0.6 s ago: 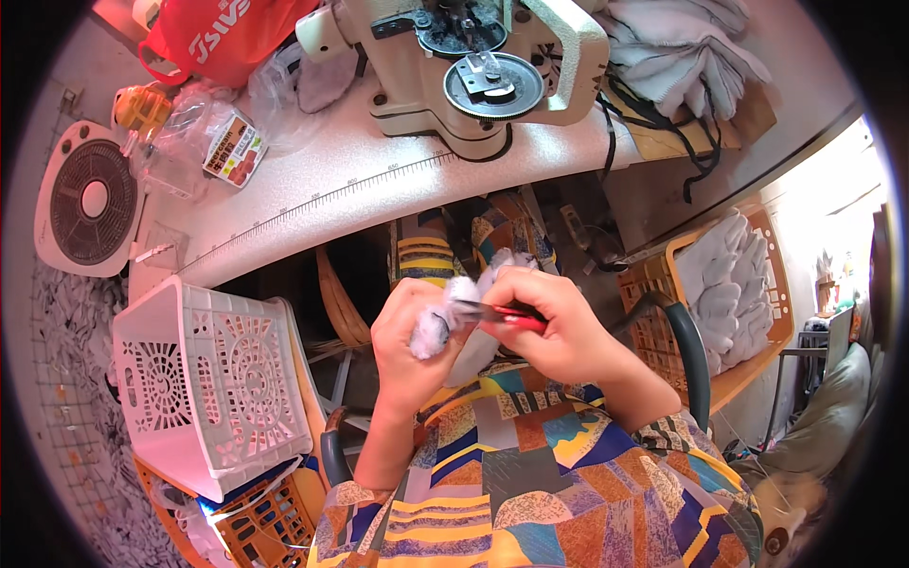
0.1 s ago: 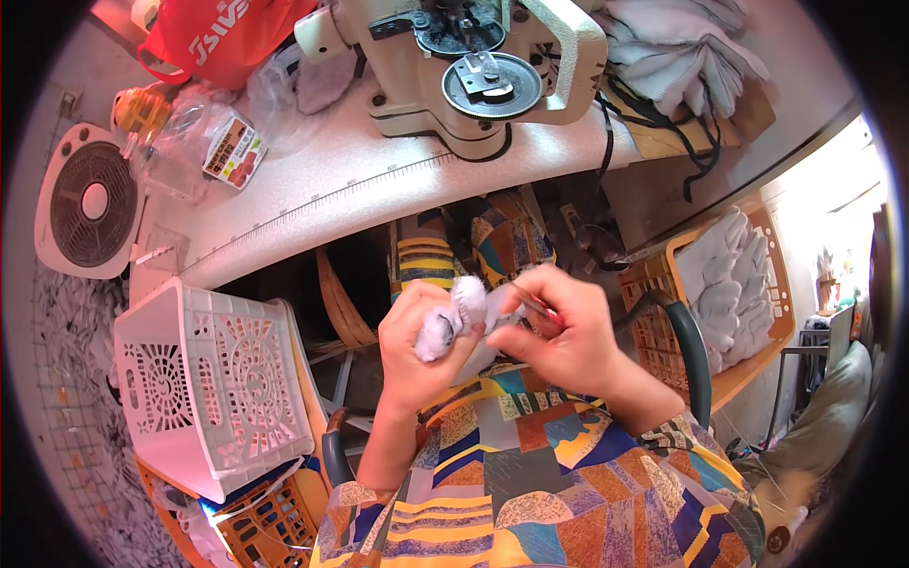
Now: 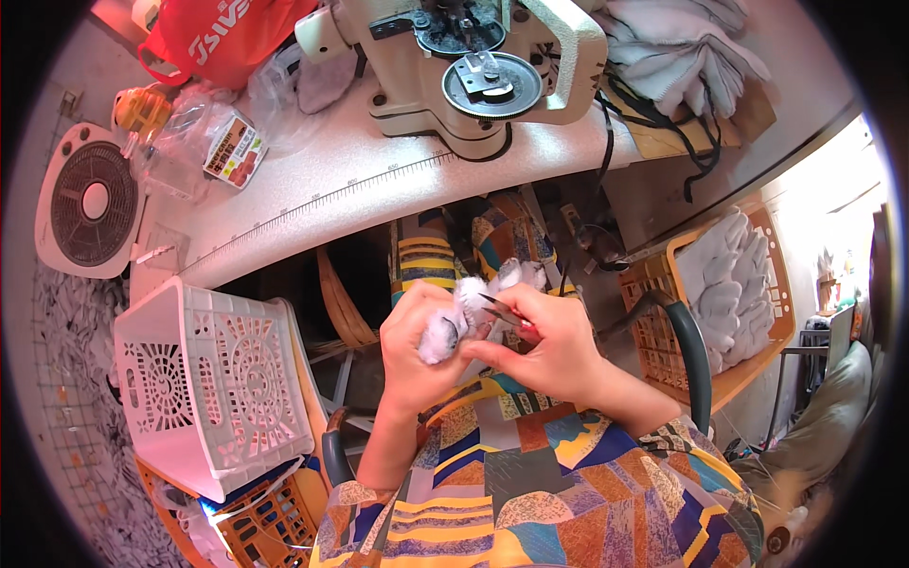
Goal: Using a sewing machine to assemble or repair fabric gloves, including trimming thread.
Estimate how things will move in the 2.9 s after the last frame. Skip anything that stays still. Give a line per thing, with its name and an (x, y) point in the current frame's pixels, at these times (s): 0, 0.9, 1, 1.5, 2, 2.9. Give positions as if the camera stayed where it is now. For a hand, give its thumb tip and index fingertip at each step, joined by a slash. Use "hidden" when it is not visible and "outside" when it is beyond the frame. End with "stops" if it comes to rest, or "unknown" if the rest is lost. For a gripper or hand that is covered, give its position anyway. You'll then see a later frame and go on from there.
white fabric glove: (472, 315) (482, 328) (479, 329) (486, 333) (473, 342) (418, 316)
red-handled thread snips: (511, 318) (758, 221) (772, 264) (677, 275) (519, 318) (837, 384)
left hand: (478, 334)/(461, 314) (461, 336)/(464, 316) (451, 336)/(452, 316) (463, 348)/(465, 322) (475, 331)/(467, 322) (316, 274)/(328, 273)
right hand: (475, 343)/(496, 314) (776, 235)/(767, 252) (813, 239)/(813, 250) (637, 287)/(629, 250) (491, 321)/(505, 311) (863, 366)/(858, 367)

